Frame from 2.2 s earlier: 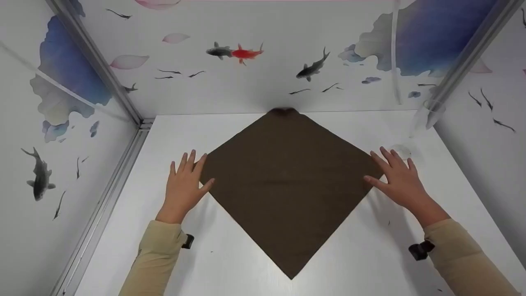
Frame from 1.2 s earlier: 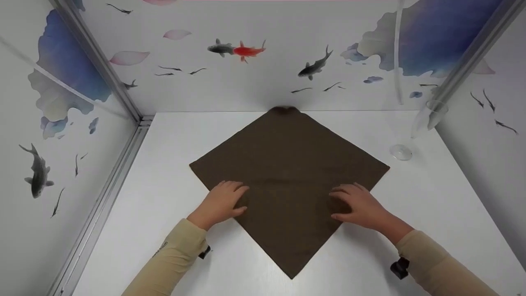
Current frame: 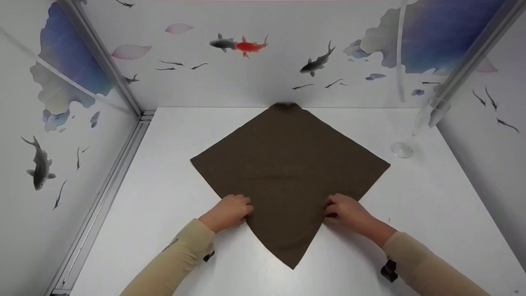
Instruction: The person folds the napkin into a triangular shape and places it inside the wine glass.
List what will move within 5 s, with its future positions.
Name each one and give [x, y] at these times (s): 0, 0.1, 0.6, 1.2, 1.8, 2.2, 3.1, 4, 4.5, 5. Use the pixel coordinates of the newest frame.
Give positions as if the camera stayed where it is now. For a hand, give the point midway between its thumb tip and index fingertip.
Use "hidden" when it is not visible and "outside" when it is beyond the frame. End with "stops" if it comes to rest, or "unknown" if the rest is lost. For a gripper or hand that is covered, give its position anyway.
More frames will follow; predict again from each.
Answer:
brown cloth napkin: [290, 177] [290, 177] [289, 175] [289, 170] [289, 165] [289, 159] [289, 157] [288, 165] [290, 171] [291, 171]
left hand: [252, 217] [252, 216] [251, 210] [250, 204] [250, 192] [252, 187] [249, 183] [249, 194] [252, 202] [257, 190]
right hand: [328, 220] [327, 218] [329, 210] [329, 205] [330, 194] [330, 183] [333, 176] [337, 189] [335, 198] [326, 187]

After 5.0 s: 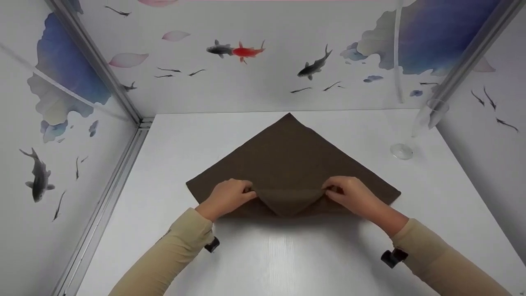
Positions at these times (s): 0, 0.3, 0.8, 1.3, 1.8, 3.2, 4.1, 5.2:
brown cloth napkin: [291, 176] [291, 176] [290, 172] [290, 169] [290, 167] [289, 162] stops
left hand: [257, 196] [264, 177] [269, 157] [274, 144] [278, 135] [247, 146] [247, 141] [254, 144]
right hand: [327, 191] [327, 180] [320, 160] [315, 144] [313, 134] [301, 130] [298, 128] [306, 132]

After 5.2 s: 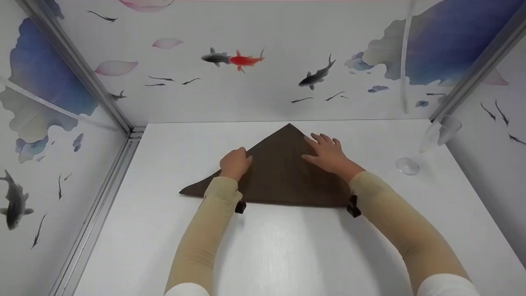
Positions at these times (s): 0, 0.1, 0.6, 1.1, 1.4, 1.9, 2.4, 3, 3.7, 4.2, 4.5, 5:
left hand: [252, 158] [252, 162] [246, 173] [230, 189] [217, 191] [198, 186] [192, 191] [191, 192] [187, 196] [203, 194] [216, 198] [239, 200]
right hand: [308, 147] [313, 151] [336, 164] [358, 180] [372, 188] [398, 196] [408, 199] [405, 206] [400, 209] [390, 209] [380, 208] [353, 208]

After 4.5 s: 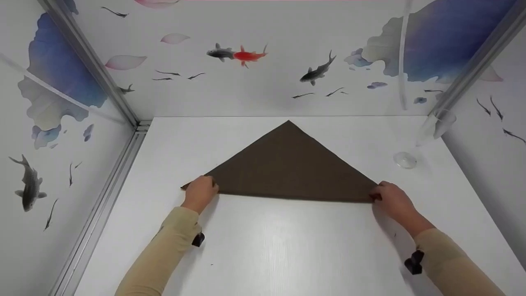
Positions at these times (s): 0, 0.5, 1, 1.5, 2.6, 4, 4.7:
left hand: [219, 188] [242, 189] [264, 193] [274, 202] [269, 197] [267, 175] [267, 176]
right hand: [377, 199] [351, 199] [326, 200] [306, 206] [303, 207] [308, 199] [360, 199]

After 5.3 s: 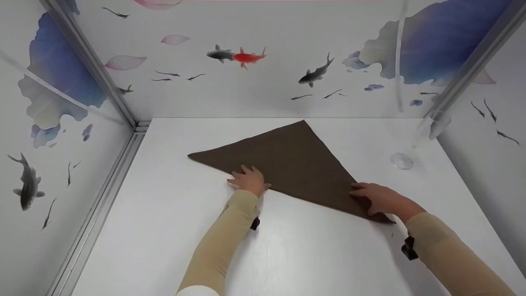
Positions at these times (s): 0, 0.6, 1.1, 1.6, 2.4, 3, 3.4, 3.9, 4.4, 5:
brown cloth napkin: [293, 165] [293, 164] [293, 161] [288, 160] [282, 159] [279, 159] [277, 159] [274, 159] [272, 160] [270, 162]
left hand: [265, 176] [262, 172] [259, 167] [255, 165] [246, 161] [244, 168] [250, 181] [274, 212] [274, 216] [271, 211]
right hand: [362, 203] [357, 205] [347, 207] [335, 207] [315, 210] [304, 212] [299, 211] [292, 211] [291, 208] [287, 212]

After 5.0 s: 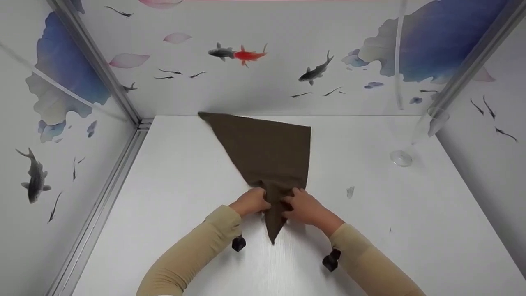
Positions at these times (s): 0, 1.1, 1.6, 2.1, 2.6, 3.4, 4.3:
brown cloth napkin: [270, 158] [260, 164] [258, 165] [261, 165] [269, 168] [274, 170] [282, 173]
left hand: [270, 206] [254, 210] [249, 213] [248, 212] [245, 206] [238, 203] [223, 192]
right hand: [286, 207] [293, 175] [296, 170] [302, 172] [310, 177] [313, 187] [310, 200]

